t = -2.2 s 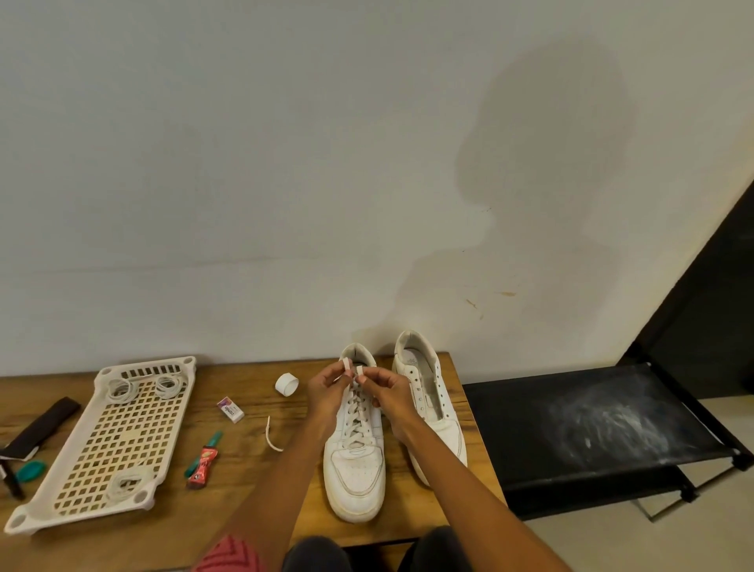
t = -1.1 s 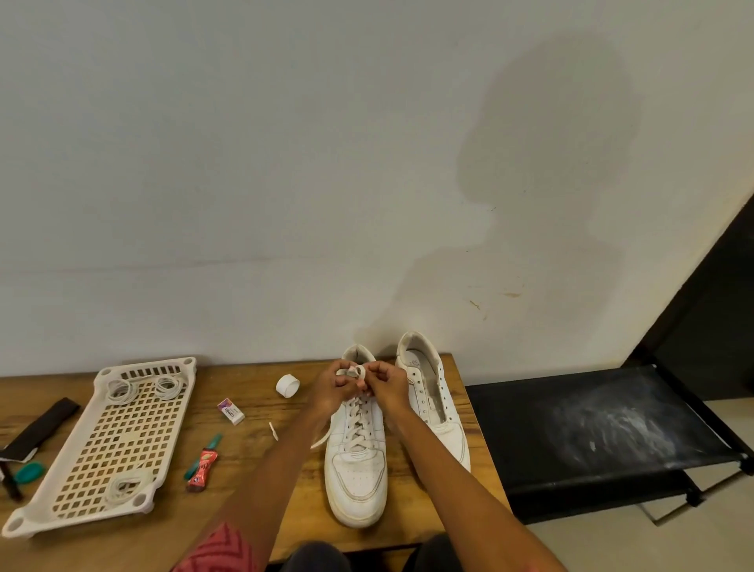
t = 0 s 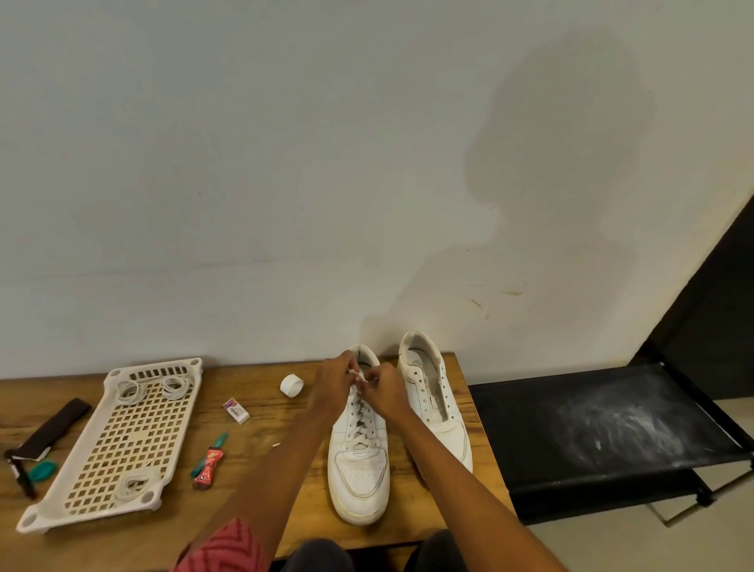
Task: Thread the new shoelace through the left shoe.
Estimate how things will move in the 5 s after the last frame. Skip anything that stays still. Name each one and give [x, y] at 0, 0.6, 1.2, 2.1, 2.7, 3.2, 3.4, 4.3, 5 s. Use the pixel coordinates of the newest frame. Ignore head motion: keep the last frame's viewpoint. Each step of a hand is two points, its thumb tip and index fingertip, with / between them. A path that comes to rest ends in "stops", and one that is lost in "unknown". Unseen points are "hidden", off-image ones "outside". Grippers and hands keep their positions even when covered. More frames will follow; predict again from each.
white shoelace: [359, 408] [359, 406] [359, 407] [356, 410] [358, 410] [362, 418] [360, 417] [366, 430] [358, 417]
left hand: [356, 371]/[356, 374] [353, 373]/[353, 381] [351, 386]/[356, 386] [348, 374]/[344, 380] [340, 378]/[341, 385] [351, 380]/[354, 364] [341, 394]/[345, 383] [349, 427]/[340, 433] [331, 412]/[310, 381]
right hand: [357, 377]/[358, 381] [357, 379]/[364, 367] [362, 371]/[363, 371] [361, 415]/[374, 410] [378, 399]/[379, 404] [375, 386]/[376, 388] [370, 377]/[373, 371] [384, 434]/[389, 423] [386, 418]/[386, 420]

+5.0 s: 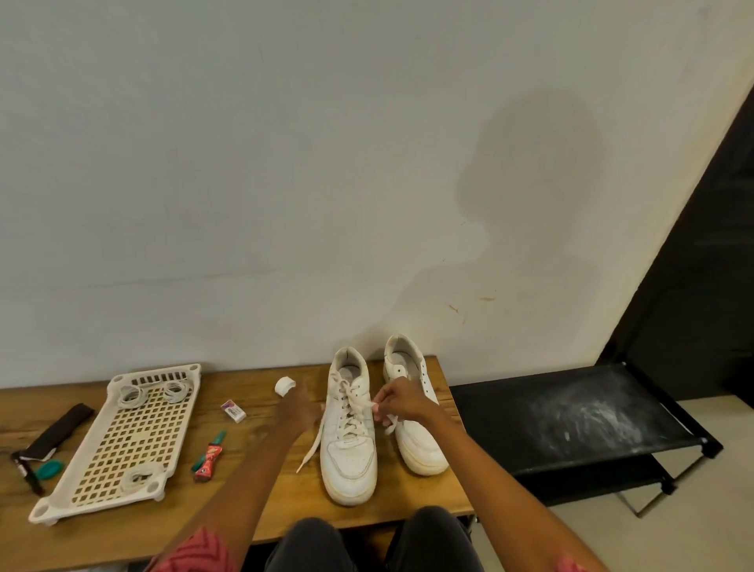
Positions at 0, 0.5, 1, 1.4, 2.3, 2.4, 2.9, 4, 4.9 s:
left hand: [325, 406]/[306, 379] [341, 401]/[337, 402] [337, 373]/[344, 370] [345, 368]/[342, 364] [350, 379]/[347, 371] [349, 380]/[348, 372] [351, 375]/[350, 373] [351, 380]/[351, 381] [341, 392]/[339, 392]
right hand: [374, 408]/[374, 410] [360, 381]/[358, 382] [365, 376]/[362, 371] [360, 380]/[360, 371] [354, 368]/[356, 364] [354, 367]/[362, 364] [353, 377]/[349, 371] [352, 384]/[353, 373] [374, 393]/[375, 394]

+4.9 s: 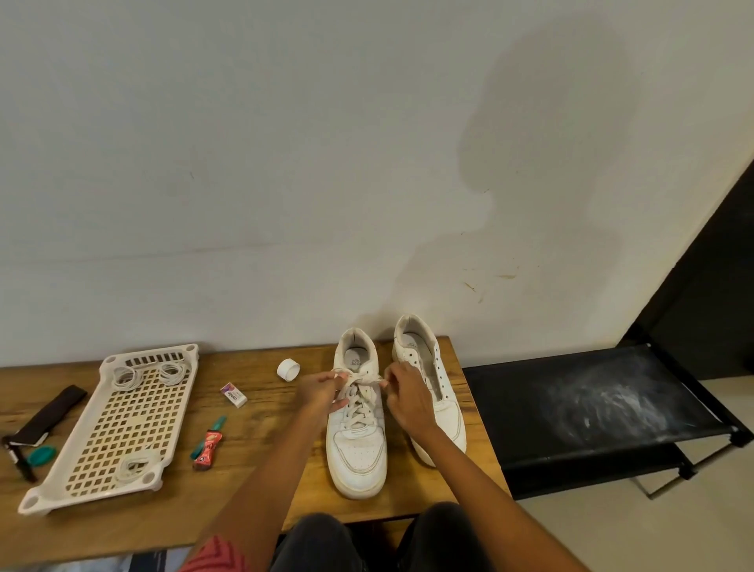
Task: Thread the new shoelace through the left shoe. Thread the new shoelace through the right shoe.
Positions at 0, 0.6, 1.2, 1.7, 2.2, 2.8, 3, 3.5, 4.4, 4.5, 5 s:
white shoelace: [138, 466] [138, 466] [138, 466] [138, 466] [138, 466] [138, 466] [138, 466] [138, 466] [129, 461] [130, 456] [206, 405]
left hand: [345, 378]/[344, 377] [343, 389]/[342, 388] [339, 382]/[338, 381] [341, 389]/[337, 392] [326, 429]/[331, 425] [222, 477]/[230, 479] [164, 516]/[152, 505] [159, 507]/[126, 488] [138, 515]/[125, 488] [139, 515]/[123, 490] [155, 478]/[151, 492]
right hand: [382, 379]/[383, 380] [374, 390]/[376, 392] [373, 358]/[373, 356] [376, 352]/[373, 354] [389, 391]/[385, 386] [282, 454]/[273, 452] [226, 475]/[219, 472] [177, 458]/[169, 458] [137, 462]/[145, 466] [134, 457]/[146, 465] [205, 399]/[204, 407]

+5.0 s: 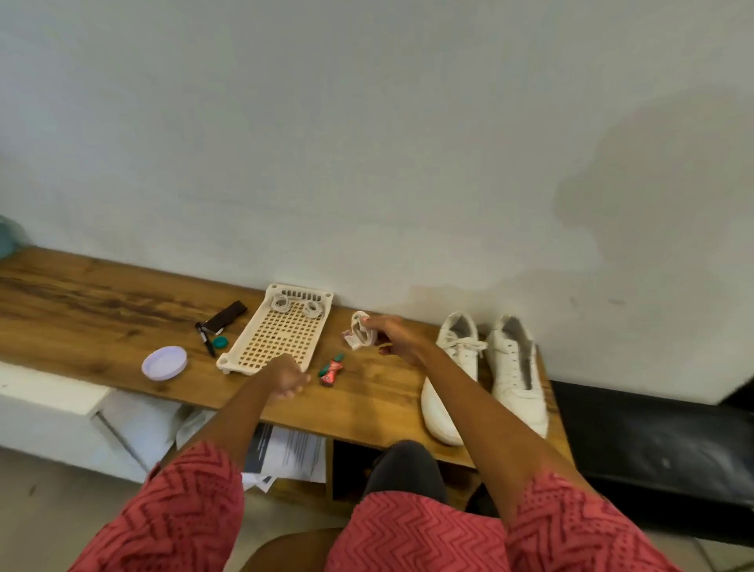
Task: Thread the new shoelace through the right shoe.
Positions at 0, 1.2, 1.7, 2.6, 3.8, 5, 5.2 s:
white shoelace: [363, 329] [490, 273] [499, 277] [463, 297] [485, 235] [507, 274] [446, 394]
left hand: [311, 373]/[307, 382] [460, 262]/[454, 259] [496, 282]/[486, 270] [481, 262]/[461, 248] [407, 281]/[404, 290] [488, 196]/[504, 211] [481, 223]/[499, 220]
right hand: [363, 325]/[363, 330] [507, 269]/[507, 269] [488, 281]/[494, 266] [534, 214]/[541, 211] [654, 168]/[638, 170] [567, 274]/[563, 268] [590, 294]/[583, 287]

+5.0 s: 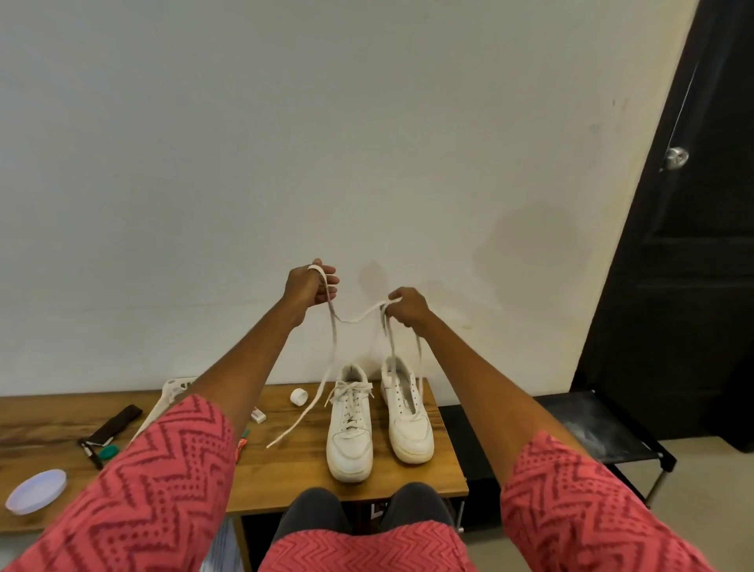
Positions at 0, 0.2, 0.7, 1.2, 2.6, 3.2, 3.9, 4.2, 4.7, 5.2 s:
white shoelace: [349, 320] [322, 428] [338, 485] [357, 502] [322, 496] stops
left hand: [317, 267]/[332, 275] [320, 286]/[335, 282] [340, 373]/[344, 371] [376, 397]/[379, 397] [408, 419]/[411, 414] stops
right hand: [392, 311]/[392, 307] [414, 322]/[410, 318] [417, 339]/[416, 347] [437, 398]/[432, 395] [424, 416]/[423, 414] [424, 417]/[424, 414] [422, 414]/[422, 412] [422, 413]/[422, 413] [415, 410]/[414, 403] [417, 414]/[418, 412]

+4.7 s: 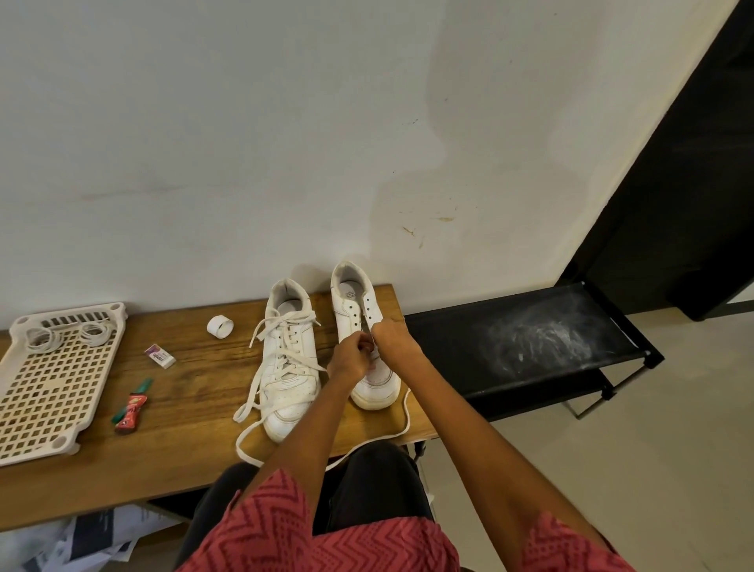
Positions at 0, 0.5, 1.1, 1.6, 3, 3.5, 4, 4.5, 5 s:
white shoelace: [252, 460] [251, 459] [253, 461] [251, 459] [314, 473] [322, 469] [326, 469] [345, 423] [335, 409]
left hand: [363, 345]/[370, 343] [367, 348]/[372, 344] [378, 345]/[373, 341] [370, 350]/[370, 341] [326, 333]/[328, 336] [371, 344]/[365, 336] [346, 341]/[335, 334] [225, 260]/[240, 261] [307, 320]/[320, 329]
right hand: [376, 338]/[375, 327] [378, 343]/[380, 339] [375, 358]/[382, 340] [378, 352]/[380, 341] [368, 333]/[377, 341] [373, 334]/[379, 338] [380, 326]/[378, 342] [373, 333]/[377, 342] [379, 339]/[376, 343]

